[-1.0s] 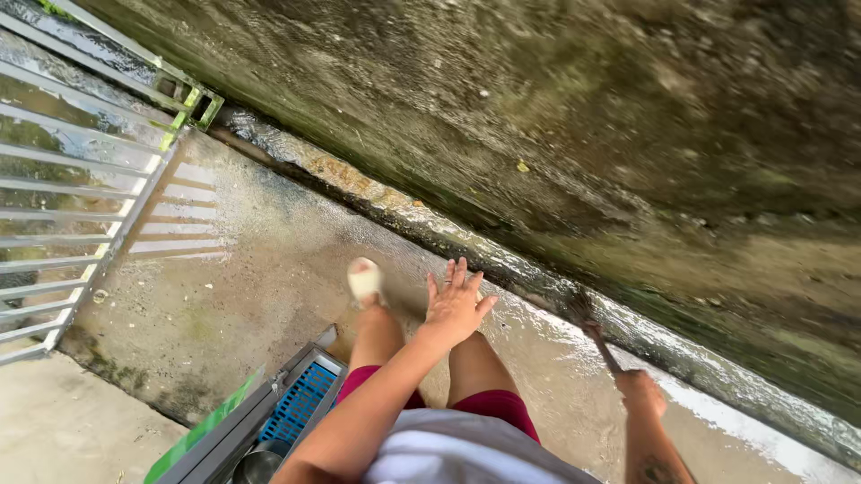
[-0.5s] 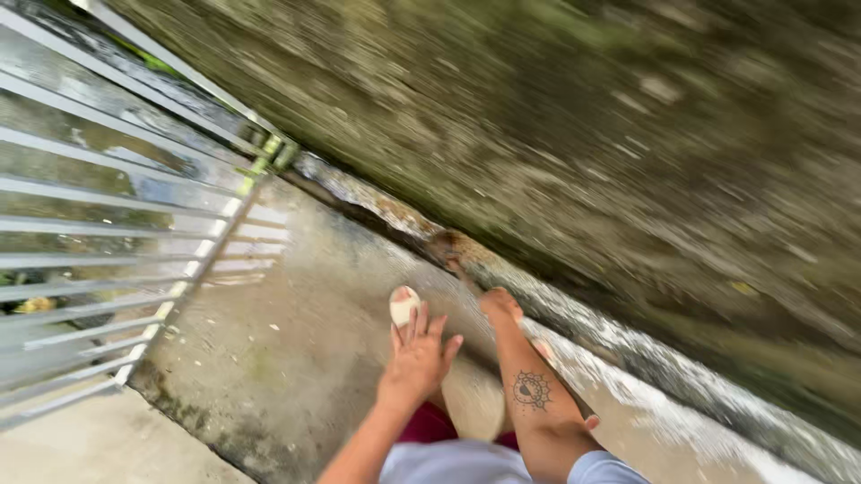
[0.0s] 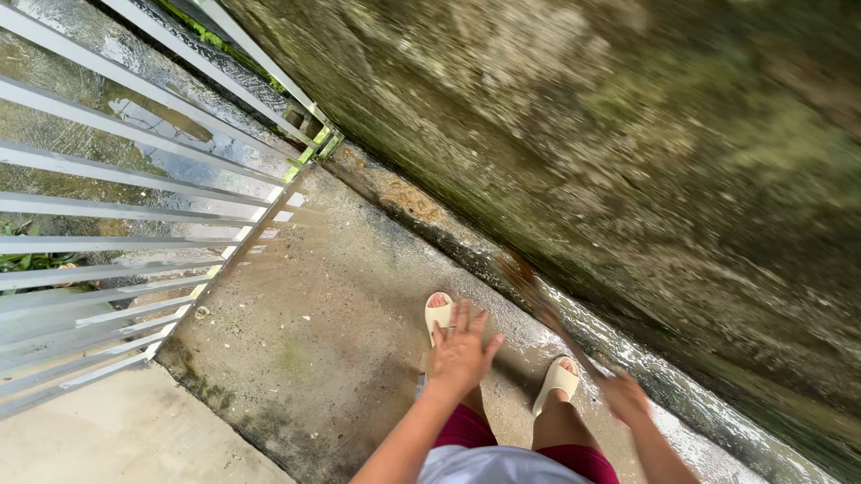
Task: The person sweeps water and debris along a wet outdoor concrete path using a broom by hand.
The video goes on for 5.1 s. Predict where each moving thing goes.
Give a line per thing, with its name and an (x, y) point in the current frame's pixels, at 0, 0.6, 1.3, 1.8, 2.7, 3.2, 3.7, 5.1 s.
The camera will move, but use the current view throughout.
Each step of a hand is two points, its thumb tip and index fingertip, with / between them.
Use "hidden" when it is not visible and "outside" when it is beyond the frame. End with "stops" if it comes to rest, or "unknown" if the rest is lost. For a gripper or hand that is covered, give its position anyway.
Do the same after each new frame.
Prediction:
stick broom with wooden handle: (589, 364) (415, 234) (591, 363) (527, 336) outside outside outside outside
left hand: (501, 338)/(482, 310) (417, 325)/(399, 307) (441, 297)/(425, 274) (490, 340)/(478, 308) outside/(702, 462) outside outside outside
right hand: (590, 372)/(598, 385) (446, 249)/(466, 257) (602, 382)/(610, 393) (541, 351)/(544, 357) outside outside outside outside

